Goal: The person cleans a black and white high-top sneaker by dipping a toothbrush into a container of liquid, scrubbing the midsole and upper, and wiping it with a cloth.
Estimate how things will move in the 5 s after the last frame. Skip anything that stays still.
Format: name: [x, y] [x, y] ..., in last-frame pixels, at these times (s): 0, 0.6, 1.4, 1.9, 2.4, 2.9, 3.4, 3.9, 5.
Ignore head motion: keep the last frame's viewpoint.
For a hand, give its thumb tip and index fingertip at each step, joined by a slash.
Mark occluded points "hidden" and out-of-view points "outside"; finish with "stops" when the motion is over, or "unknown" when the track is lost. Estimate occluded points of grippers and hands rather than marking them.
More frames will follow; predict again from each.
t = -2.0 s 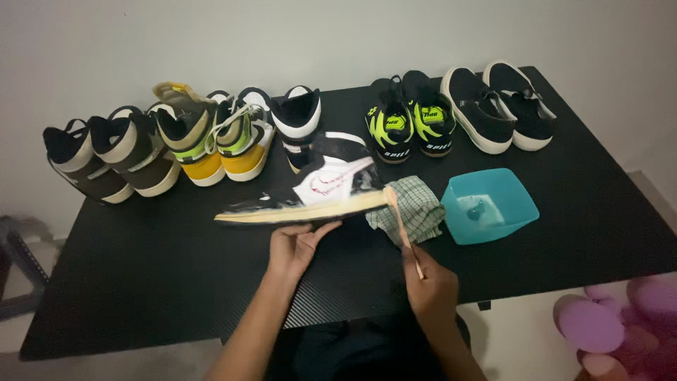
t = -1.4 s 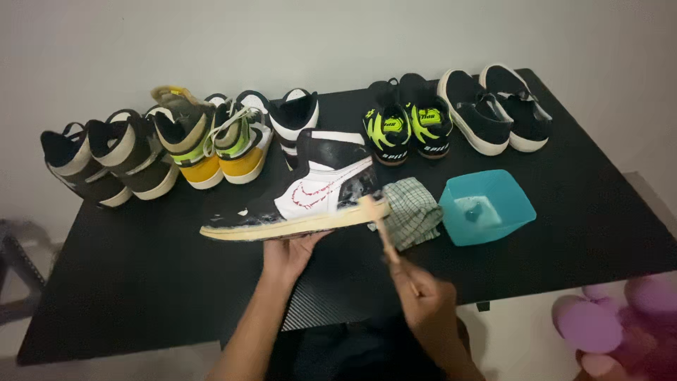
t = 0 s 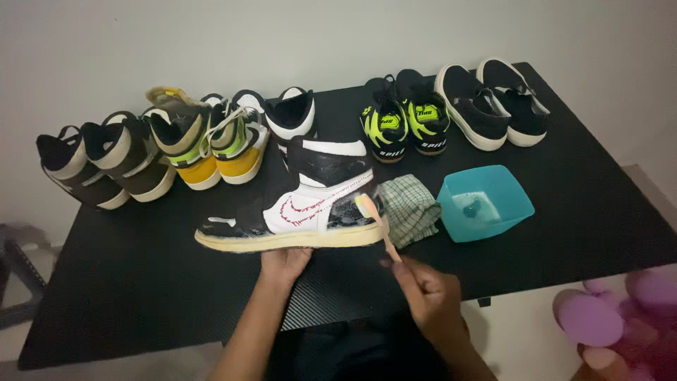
black and white high-top sneaker with red swoosh: [304, 206] [296, 206] [300, 214] [304, 226] [312, 225] [315, 225] [320, 226] [314, 222] [311, 229]
peach toothbrush: [386, 237] [393, 259] [390, 230] [402, 225] [411, 217] [411, 218] [416, 206] [422, 215] [408, 210]
right hand: [402, 272]/[397, 284] [404, 285]/[391, 282] [399, 261]/[398, 270] [411, 242]/[409, 262] [428, 242]/[424, 260] [428, 242]/[441, 248] [435, 235]/[431, 223] [443, 237]/[445, 231] [426, 244]/[422, 239]

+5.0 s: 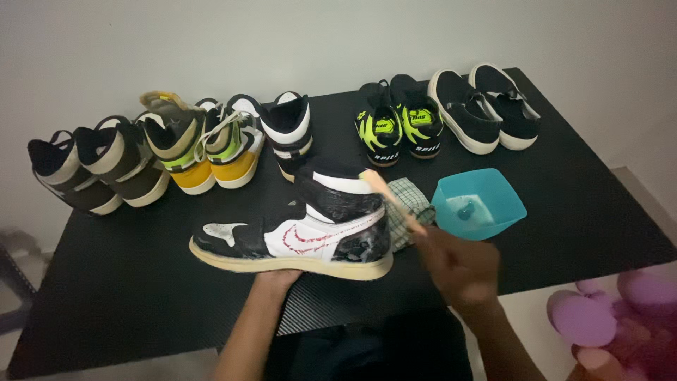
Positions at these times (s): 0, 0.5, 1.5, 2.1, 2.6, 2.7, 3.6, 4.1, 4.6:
black and white high-top sneaker with red swoosh: [307, 230] [306, 219] [309, 204] [303, 200] stops
peach toothbrush: [403, 211] [412, 222] [398, 236] [374, 252] [397, 214] [386, 222] [391, 223] [389, 227] [378, 243]
right hand: [421, 244]/[417, 239] [427, 264]/[424, 260] [392, 264]/[395, 268] [380, 276]/[378, 266] [404, 247]/[399, 243] [393, 257]/[387, 252] [397, 258]/[403, 282] [397, 267]/[392, 261] [391, 271]/[390, 267]

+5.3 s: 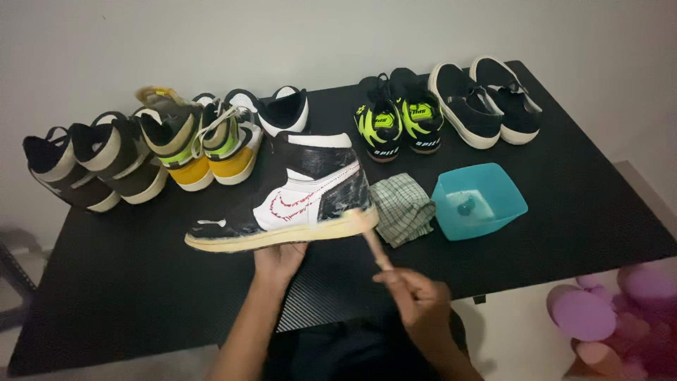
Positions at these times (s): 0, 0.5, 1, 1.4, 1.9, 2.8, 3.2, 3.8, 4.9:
black and white high-top sneaker with red swoosh: [297, 201] [297, 202] [296, 205] [296, 203] [300, 211] [308, 212] [313, 215] [318, 218] [319, 214]
peach toothbrush: [380, 255] [394, 223] [382, 229] [393, 232] [386, 205] [396, 188] [387, 196] [387, 193] [389, 188]
left hand: [267, 217]/[287, 201] [269, 221]/[286, 207] [269, 220]/[288, 205] [268, 219]/[288, 205] [270, 216]/[291, 203] [272, 214]/[294, 202] [274, 211]/[295, 200] [274, 210]/[297, 200] [276, 206]/[298, 198]
right hand: [395, 275]/[381, 282] [406, 257]/[396, 273] [405, 261]/[389, 261] [405, 266]/[388, 274] [408, 227]/[407, 241] [414, 210]/[421, 231] [412, 213]/[426, 242] [404, 209]/[421, 244] [404, 206]/[411, 216]

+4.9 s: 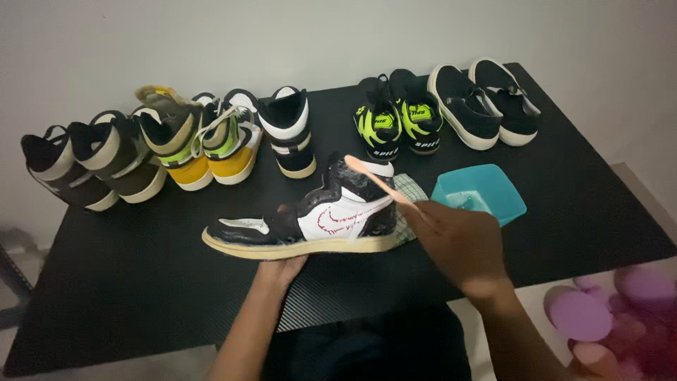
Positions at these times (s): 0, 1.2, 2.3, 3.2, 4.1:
black and white high-top sneaker with red swoosh: [319, 216] [307, 209] [314, 214] [318, 217] [314, 212]
peach toothbrush: [390, 190] [405, 195] [379, 209] [383, 198] [393, 206]
right hand: [406, 208]/[412, 218] [422, 218]/[423, 232] [404, 213]/[409, 214] [401, 211]/[402, 212] [416, 213]/[424, 224]

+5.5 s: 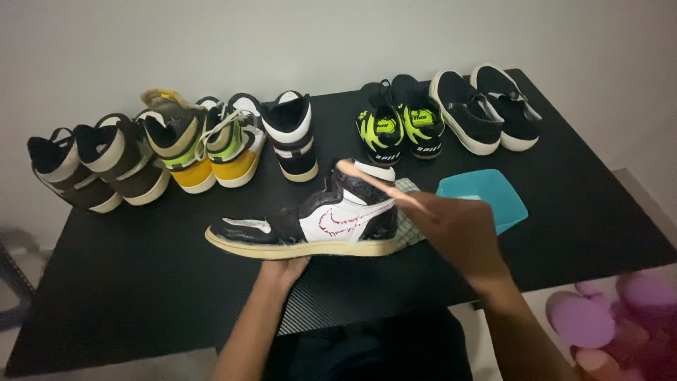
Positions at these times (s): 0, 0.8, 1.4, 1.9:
black and white high-top sneaker with red swoosh: [319, 218] [312, 215] [306, 212] [303, 214]
peach toothbrush: [387, 189] [391, 199] [401, 199] [406, 195]
right hand: [406, 203]/[407, 202] [416, 219]/[413, 209] [417, 215]/[417, 218] [422, 210]/[418, 211]

